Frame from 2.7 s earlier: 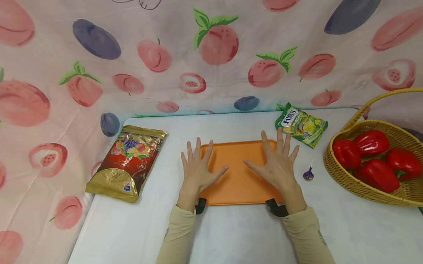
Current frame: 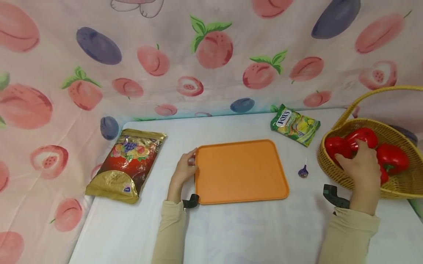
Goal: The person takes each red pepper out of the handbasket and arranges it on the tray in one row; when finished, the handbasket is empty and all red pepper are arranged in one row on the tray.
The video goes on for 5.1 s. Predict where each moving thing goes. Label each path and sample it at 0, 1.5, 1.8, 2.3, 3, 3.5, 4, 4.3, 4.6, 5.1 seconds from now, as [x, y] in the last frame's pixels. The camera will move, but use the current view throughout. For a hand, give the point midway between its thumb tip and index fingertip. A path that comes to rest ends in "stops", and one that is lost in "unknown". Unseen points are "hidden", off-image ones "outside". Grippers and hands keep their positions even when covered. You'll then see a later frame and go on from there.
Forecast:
red bell pepper: [337, 148] [315, 135] [276, 136] [229, 145] [211, 150] stops
right hand: [348, 148] [328, 128] [282, 129] [230, 143] [213, 150] [211, 150] stops

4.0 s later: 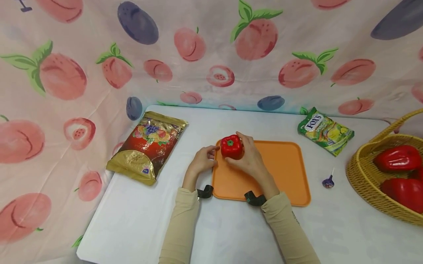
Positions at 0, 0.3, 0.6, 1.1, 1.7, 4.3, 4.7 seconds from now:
red bell pepper: [403, 194] [403, 194] [403, 194] [403, 194] [403, 194] hidden [394, 150]

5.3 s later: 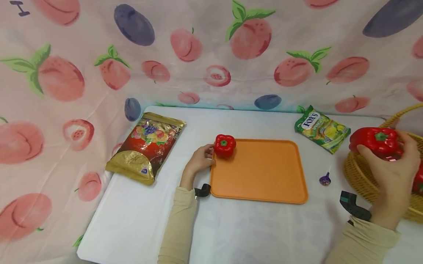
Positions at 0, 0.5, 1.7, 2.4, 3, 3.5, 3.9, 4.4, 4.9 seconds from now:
red bell pepper: [376, 142] [345, 135] [266, 141] [252, 145] [247, 147] stops
right hand: [380, 141] [351, 133] [268, 138] [253, 142] [248, 146] [249, 147] [250, 147] [263, 149] [296, 139]

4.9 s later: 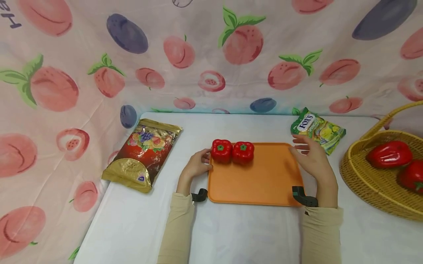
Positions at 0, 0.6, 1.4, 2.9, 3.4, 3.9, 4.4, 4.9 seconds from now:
red bell pepper: [390, 155] [390, 155] [390, 155] hidden hidden [382, 151] [382, 150] [376, 144]
right hand: [291, 141] [323, 136] [371, 142] unknown

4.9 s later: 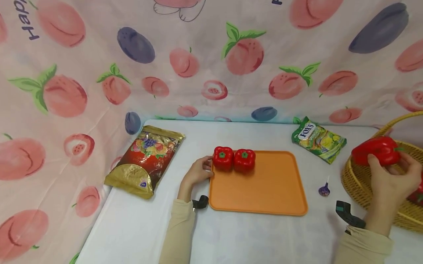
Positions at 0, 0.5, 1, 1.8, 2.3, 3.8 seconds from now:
red bell pepper: [375, 152] [359, 143] [327, 141] [283, 150] [271, 160] [267, 163]
right hand: [386, 153] [370, 146] [336, 142] [289, 150] [275, 160] [281, 162]

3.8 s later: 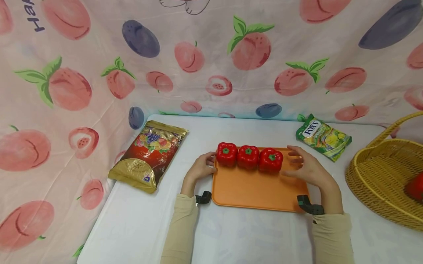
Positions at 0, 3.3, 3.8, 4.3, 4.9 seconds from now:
red bell pepper: [415, 187] hidden [393, 175] [383, 171] [376, 163]

